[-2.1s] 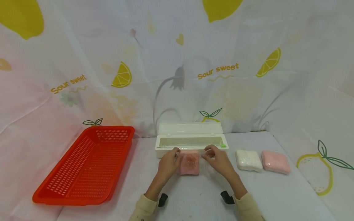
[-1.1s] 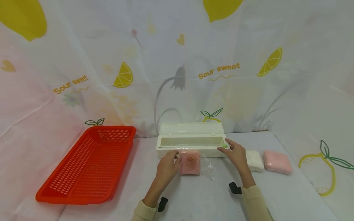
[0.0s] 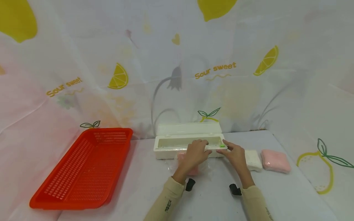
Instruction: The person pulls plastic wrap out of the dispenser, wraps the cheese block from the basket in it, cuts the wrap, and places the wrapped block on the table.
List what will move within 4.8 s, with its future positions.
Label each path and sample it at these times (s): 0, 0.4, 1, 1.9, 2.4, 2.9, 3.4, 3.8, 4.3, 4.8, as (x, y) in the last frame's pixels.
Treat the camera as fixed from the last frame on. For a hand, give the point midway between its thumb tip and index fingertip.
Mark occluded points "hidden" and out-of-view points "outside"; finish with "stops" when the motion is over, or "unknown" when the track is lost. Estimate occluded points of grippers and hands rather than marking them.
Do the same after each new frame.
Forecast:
small green slide cutter: (222, 145) (223, 145) hidden hidden hidden hidden hidden hidden (156, 148) (156, 148)
left hand: (207, 148) (220, 146) (220, 147) (154, 149) (153, 149) (158, 151) (159, 152) (159, 154) (160, 160) (160, 167)
right hand: (217, 146) (219, 146) (217, 146) (218, 146) (218, 146) (218, 146) (216, 148) (214, 150) (212, 153) (212, 160)

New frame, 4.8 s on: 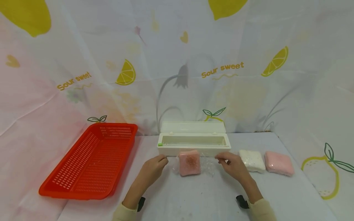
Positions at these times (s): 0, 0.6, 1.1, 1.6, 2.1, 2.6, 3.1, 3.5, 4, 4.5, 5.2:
pink cheese block with a brown patch: (190, 163) (191, 168) (191, 168) (191, 168) (192, 169) (191, 169) (193, 173) (194, 184) stops
clear plastic wrap sheet: (192, 164) (193, 168) (193, 168) (193, 168) (192, 169) (192, 169) (193, 173) (194, 184) stops
left hand: (164, 164) (167, 173) (170, 176) (176, 176) (176, 172) (177, 169) (181, 164) (189, 169) (191, 170) (184, 193) (185, 208)
right hand: (215, 160) (214, 166) (213, 170) (205, 175) (201, 172) (199, 174) (199, 187) (194, 201) (189, 208) (194, 205) (190, 208)

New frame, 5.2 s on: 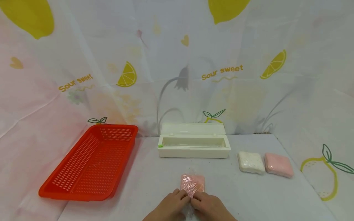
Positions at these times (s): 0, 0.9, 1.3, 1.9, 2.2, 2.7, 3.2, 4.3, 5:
clear plastic wrap sheet: (192, 187) (193, 186) (193, 188) (194, 191) (193, 190) (195, 190) (194, 183) (196, 184) (194, 179)
left hand: (185, 209) (187, 207) (184, 196) (185, 187) (184, 186) (187, 188) (201, 198) (193, 196) (192, 193)
right hand: (190, 209) (188, 208) (191, 199) (192, 190) (194, 190) (195, 190) (208, 177) (211, 177) (207, 185)

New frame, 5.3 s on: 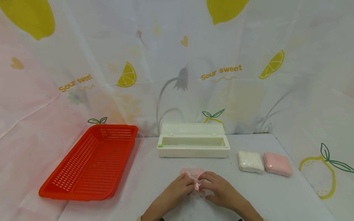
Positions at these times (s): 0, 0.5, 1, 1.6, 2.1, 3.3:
left hand: (188, 192) (190, 194) (189, 192) (191, 182) (188, 190) unknown
right hand: (200, 195) (194, 199) (193, 194) (192, 183) (193, 190) unknown

